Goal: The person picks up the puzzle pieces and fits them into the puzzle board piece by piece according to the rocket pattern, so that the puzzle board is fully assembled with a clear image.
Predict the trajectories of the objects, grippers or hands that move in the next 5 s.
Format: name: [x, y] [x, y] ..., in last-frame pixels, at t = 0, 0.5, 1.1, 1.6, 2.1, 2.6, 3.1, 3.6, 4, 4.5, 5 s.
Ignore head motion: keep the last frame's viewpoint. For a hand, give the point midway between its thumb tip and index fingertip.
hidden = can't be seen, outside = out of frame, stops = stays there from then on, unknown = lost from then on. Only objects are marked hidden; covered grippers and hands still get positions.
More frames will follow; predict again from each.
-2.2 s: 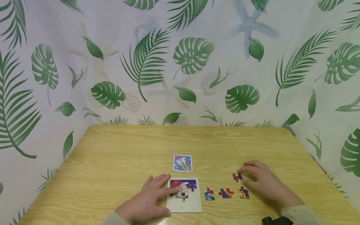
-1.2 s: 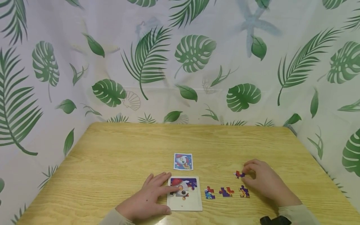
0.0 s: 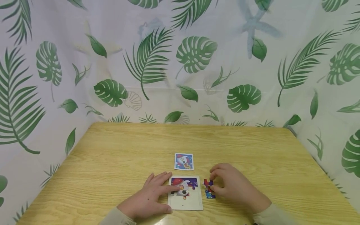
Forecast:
red and purple puzzle piece: [208, 184] [194, 189] stops
blue and red corner puzzle piece: [210, 194] [210, 194] [210, 194] [210, 194] [210, 194] [210, 194] [210, 194] [210, 193] [210, 192] [209, 192] [199, 192]
left hand: [183, 191] [183, 191] [188, 193] [191, 194] [190, 193] [181, 188] [181, 187] unknown
right hand: [215, 179] [202, 185] [200, 186] [200, 186] [200, 184] [200, 184] [208, 180] [215, 186] [215, 186] [215, 186] [206, 187]

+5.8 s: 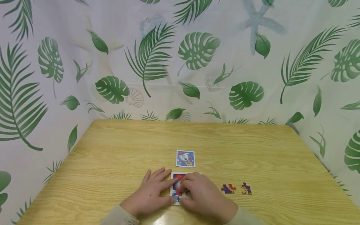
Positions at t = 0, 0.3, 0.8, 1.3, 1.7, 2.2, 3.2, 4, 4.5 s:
purple and orange edge puzzle piece: [228, 189] [228, 189] [228, 189] [228, 189] [228, 189] [228, 189] [228, 189] [214, 188] [190, 193]
right hand: [185, 190] [185, 188] [185, 189] [188, 187] [206, 179] [223, 178] [232, 184] [218, 183] [197, 187]

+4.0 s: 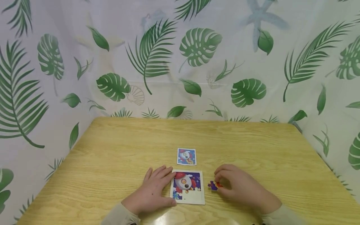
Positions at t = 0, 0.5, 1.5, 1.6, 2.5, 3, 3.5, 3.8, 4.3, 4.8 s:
purple and orange edge puzzle piece: [215, 186] [190, 190] [187, 194] stops
right hand: [219, 181] [197, 185] [195, 187] [196, 189] [197, 190] [198, 186] [219, 174] [237, 172] [248, 180] [249, 181]

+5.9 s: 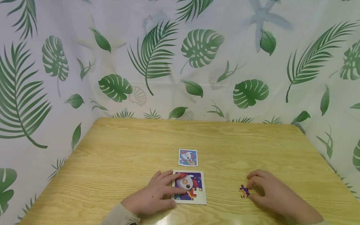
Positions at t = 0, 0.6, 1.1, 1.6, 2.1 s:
purple and yellow corner puzzle piece: [245, 191] [244, 189] [211, 191] [195, 195] [197, 194]
right hand: [247, 187] [245, 185] [217, 186] [204, 189] [203, 188]

